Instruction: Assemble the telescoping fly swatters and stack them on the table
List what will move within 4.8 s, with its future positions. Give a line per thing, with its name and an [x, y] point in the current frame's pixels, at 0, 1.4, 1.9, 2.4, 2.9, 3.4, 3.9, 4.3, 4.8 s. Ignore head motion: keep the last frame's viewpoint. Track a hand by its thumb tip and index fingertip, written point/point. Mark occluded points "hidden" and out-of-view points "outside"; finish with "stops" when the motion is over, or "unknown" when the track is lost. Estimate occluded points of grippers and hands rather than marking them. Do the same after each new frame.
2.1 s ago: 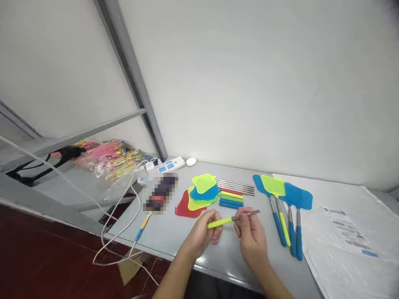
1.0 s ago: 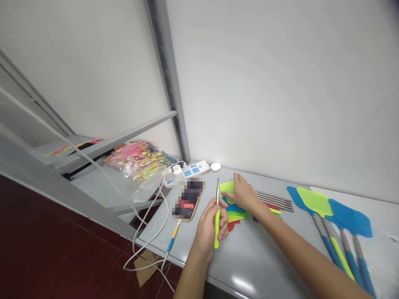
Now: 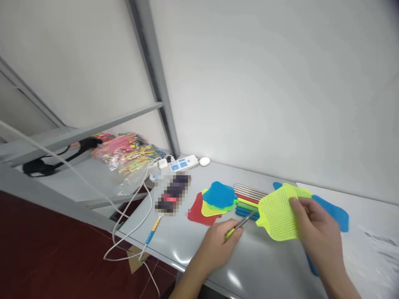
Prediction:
telescoping rod with yellow-green grip: [236, 228] [241, 231] [241, 232] [242, 230] [243, 231] [252, 240] [260, 253] [285, 269] [300, 287]
yellow-green swatter head: [282, 213] [298, 252] [299, 252] [295, 250] [297, 252] [325, 251] [323, 232] [385, 252] outside
left hand: [241, 229]/[242, 239] [241, 232]/[246, 227] [242, 232]/[245, 227] [246, 233]/[248, 231] [249, 234]/[252, 232] [259, 244]/[256, 238] [279, 249]/[277, 255] [285, 272]/[279, 289] [283, 289]/[269, 286]
right hand: [293, 197]/[291, 202] [315, 248]/[312, 260] [315, 247]/[312, 259] [306, 245]/[299, 242] [304, 244]/[298, 237] [290, 244]/[292, 269] [288, 241]/[286, 251] [342, 258]/[329, 254] [368, 295]/[343, 291]

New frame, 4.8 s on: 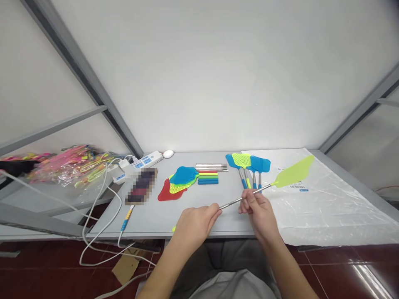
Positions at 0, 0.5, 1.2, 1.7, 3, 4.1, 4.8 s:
telescoping rod with yellow-green grip: [226, 206] [230, 193] [246, 190] [251, 191] [232, 190] [226, 195] [249, 174]
yellow-green swatter head: [294, 173] [347, 168] hidden hidden [310, 168] [267, 179] [257, 151]
left hand: [218, 212]/[214, 217] [179, 200]/[176, 203] [174, 194]/[176, 201] [162, 194]/[163, 208] [190, 189]/[192, 200] [216, 196]/[220, 197] [249, 176]/[250, 184]
right hand: [249, 191]/[244, 197] [299, 170]/[299, 176] [270, 177]/[260, 183] [282, 175]/[275, 183] [253, 176]/[247, 182] [245, 174]/[231, 172] [258, 180]/[259, 176]

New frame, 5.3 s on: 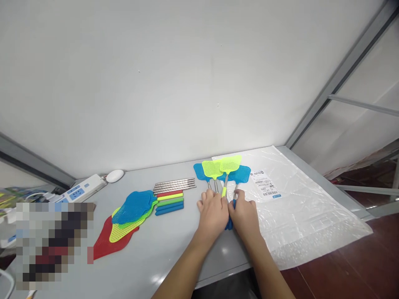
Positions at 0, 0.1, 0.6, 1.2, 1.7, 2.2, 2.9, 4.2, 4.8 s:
telescoping rod with yellow-green grip: [224, 190] [225, 190] [231, 197] [228, 200] [231, 205] stops
yellow-green swatter head: [230, 164] [230, 163] [240, 171] [236, 171] stops
blue handle grip: [170, 211] [170, 211] [170, 211] [170, 211] [170, 211] [170, 211] [170, 220] [165, 244] [163, 257]
metal telescoping rod: hidden hidden hidden hidden hidden hidden [178, 189] [191, 239] [184, 249]
left hand: [222, 197]/[224, 206] [223, 197]/[225, 206] [232, 204]/[228, 209] [228, 226]/[229, 218] [224, 228]/[229, 229] [154, 229]/[162, 227] [157, 234]/[161, 225] [149, 250]/[157, 250] [157, 253]/[157, 269]
right hand: [232, 200]/[234, 193] [232, 200]/[234, 193] [234, 201]/[232, 196] [232, 198]/[231, 198] [233, 198]/[234, 195] [192, 203]/[192, 200] [169, 188]/[172, 189] [198, 243]/[196, 235] [183, 256]/[183, 247]

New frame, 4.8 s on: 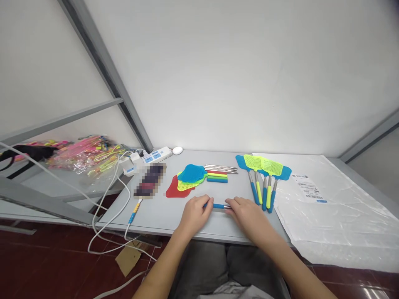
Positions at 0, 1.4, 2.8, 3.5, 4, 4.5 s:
blue handle grip: [214, 205] [164, 217] [205, 246] [197, 214] [197, 215] [204, 228]
metal telescoping rod: [229, 207] [165, 194] [216, 228] [218, 207] [219, 209] [225, 216]
blue swatter head: [192, 173] [188, 175] [242, 204] [249, 201] [250, 204] [254, 196]
left hand: [213, 200]/[210, 211] [165, 198]/[172, 207] [213, 248]/[214, 245] [207, 215]/[209, 210] [207, 216]/[210, 210] [214, 227]/[215, 222]
right hand: [228, 210]/[227, 206] [186, 188]/[188, 171] [242, 211]/[237, 220] [246, 209]/[246, 221] [245, 213]/[244, 225] [246, 201]/[245, 216]

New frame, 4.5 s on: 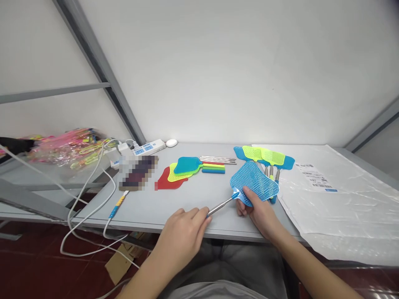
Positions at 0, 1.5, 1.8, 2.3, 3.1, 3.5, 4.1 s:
blue handle grip: [195, 221] [207, 266] [199, 273] [198, 287] [196, 241] [167, 211] [189, 220]
metal telescoping rod: [220, 206] [235, 224] [231, 227] [227, 234] [249, 215] [244, 196] [284, 213]
blue swatter head: [253, 183] [261, 190] [261, 188] [257, 185] [326, 176] [362, 179] outside
left hand: [207, 218]/[209, 214] [231, 225]/[220, 241] [227, 226]/[220, 249] [230, 223]/[236, 251] [221, 236]/[206, 250] [196, 209]/[188, 215] [217, 220]/[210, 220]
right hand: [244, 188]/[243, 206] [241, 204]/[250, 222] [241, 201]/[248, 218] [233, 209]/[240, 237] [288, 180]/[289, 203] [309, 175]/[305, 198] [233, 205]/[243, 230]

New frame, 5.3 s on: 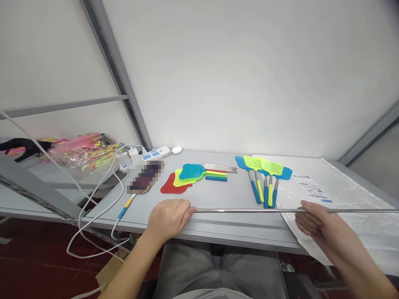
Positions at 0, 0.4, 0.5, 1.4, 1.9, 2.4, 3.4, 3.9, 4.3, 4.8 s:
blue handle grip: [168, 212] [157, 210] [159, 206] [80, 201] [109, 194] [136, 197] [157, 205] [181, 203] [181, 199] [191, 203]
metal telescoping rod: [287, 210] [296, 211] [298, 209] [237, 193] [227, 216] [243, 207] [263, 211] [270, 209] [275, 211] [275, 207]
blue swatter head: hidden hidden hidden outside [365, 231] [372, 215] [368, 214] [363, 214] [372, 217] [359, 209]
left hand: [189, 206]/[183, 215] [177, 203]/[172, 211] [178, 200]/[173, 209] [179, 215]/[193, 206] [185, 207]/[191, 206] [170, 199]/[177, 197] [189, 206]/[199, 206] [199, 202]/[211, 198] [165, 194]/[175, 195] [179, 200]/[188, 199]
right hand: [302, 201]/[321, 223] [336, 202]/[358, 225] [330, 199]/[352, 222] [268, 181]/[271, 207] [253, 209]/[257, 231] [265, 201]/[263, 219] [280, 207]/[263, 204] [274, 204]/[263, 207] [270, 204]/[258, 206] [273, 201]/[260, 207]

